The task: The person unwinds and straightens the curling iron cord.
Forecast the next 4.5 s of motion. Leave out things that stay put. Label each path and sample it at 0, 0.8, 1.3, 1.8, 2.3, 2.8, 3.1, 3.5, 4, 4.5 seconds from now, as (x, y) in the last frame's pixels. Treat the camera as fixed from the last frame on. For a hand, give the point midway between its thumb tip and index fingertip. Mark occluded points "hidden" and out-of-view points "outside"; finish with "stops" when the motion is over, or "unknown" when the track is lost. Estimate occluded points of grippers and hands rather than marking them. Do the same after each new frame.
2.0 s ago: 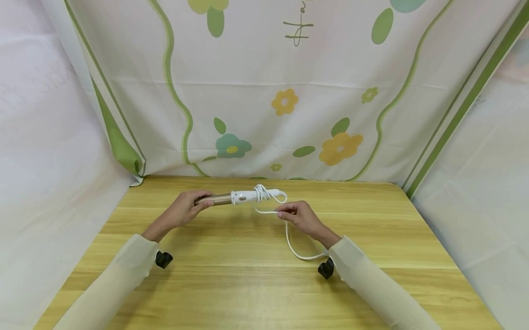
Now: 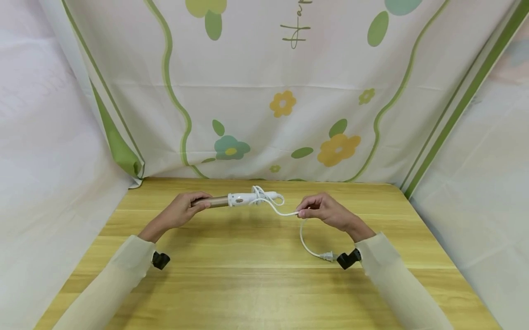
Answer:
white power cord with plug: (286, 214) (282, 218) (289, 203) (292, 185) (292, 188) (284, 215) (282, 226) (283, 226) (286, 220) (290, 213)
right hand: (299, 217) (291, 222) (295, 208) (303, 192) (305, 196) (301, 218) (298, 227) (299, 228) (308, 227) (317, 213)

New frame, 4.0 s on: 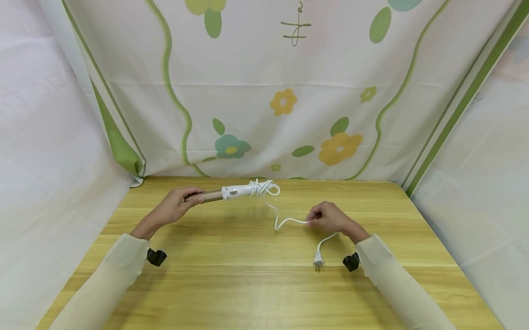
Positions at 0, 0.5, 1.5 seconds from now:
white power cord with plug: (286, 219) (291, 212) (293, 206)
right hand: (308, 225) (318, 211) (317, 209)

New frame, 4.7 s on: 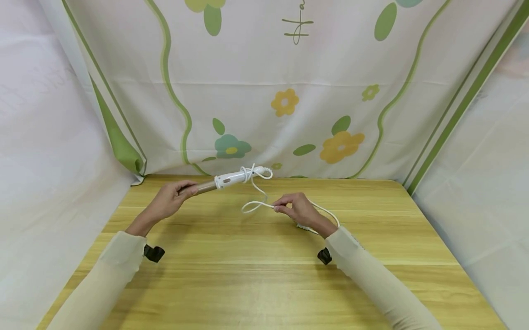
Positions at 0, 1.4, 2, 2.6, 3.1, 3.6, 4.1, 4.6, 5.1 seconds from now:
white and gold curling iron: (221, 182) (221, 183) (221, 183) (219, 183) (219, 188) (215, 189) (212, 187) (212, 182) (215, 193)
white power cord with plug: (273, 206) (272, 220) (276, 215) (271, 217) (271, 216) (277, 217) stops
left hand: (197, 188) (197, 189) (196, 189) (194, 190) (193, 194) (189, 194) (187, 192) (187, 189) (189, 197)
right hand: (273, 210) (257, 232) (256, 230) (253, 199) (252, 200) (262, 186) (265, 184) (257, 205) (262, 200)

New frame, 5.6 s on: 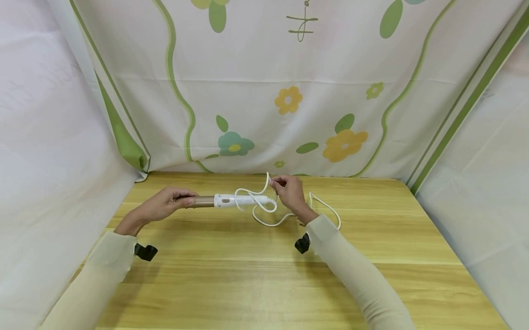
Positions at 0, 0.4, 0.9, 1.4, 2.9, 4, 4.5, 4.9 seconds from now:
white and gold curling iron: (220, 201) (218, 195) (214, 186) (214, 187) (183, 226) (165, 235) (160, 241) (158, 249)
white power cord with plug: (284, 216) (286, 217) (274, 212) (277, 215) (285, 185) (267, 192) (267, 193) (265, 198)
left hand: (194, 201) (193, 196) (188, 190) (187, 191) (153, 231) (137, 246) (131, 256) (133, 270)
right hand: (269, 183) (265, 179) (260, 206) (263, 204) (286, 172) (252, 183) (241, 196) (249, 200)

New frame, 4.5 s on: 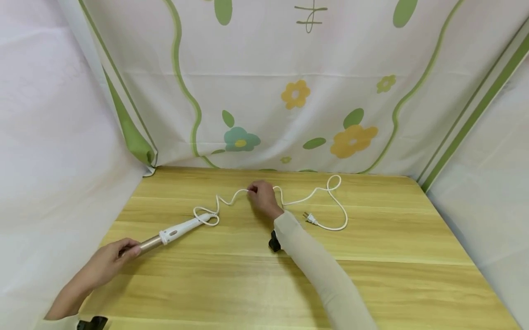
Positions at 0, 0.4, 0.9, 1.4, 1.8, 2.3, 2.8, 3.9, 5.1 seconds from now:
white and gold curling iron: (166, 236) (165, 244) (161, 235) (154, 225) (159, 221) stops
white power cord with plug: (273, 189) (271, 194) (281, 189) (282, 189) (274, 191) (273, 196) (282, 199) (287, 200) (286, 201)
left hand: (139, 250) (141, 264) (142, 262) (139, 253) (144, 249) stops
right hand: (247, 192) (255, 196) (279, 191) (280, 191) (271, 193) (270, 194) (314, 225) (384, 250) (345, 200)

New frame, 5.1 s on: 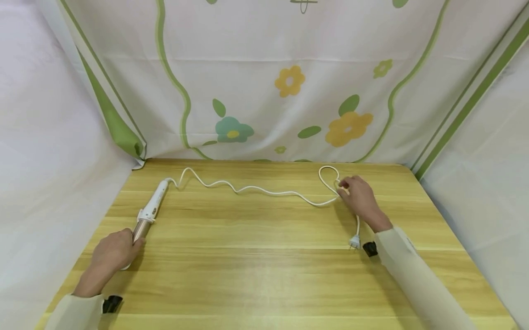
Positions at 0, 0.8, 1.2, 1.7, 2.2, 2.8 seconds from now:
white power cord with plug: (281, 193) (286, 190) (288, 184) stops
right hand: (341, 191) (346, 165) (369, 145) (371, 168) (401, 186) (386, 209)

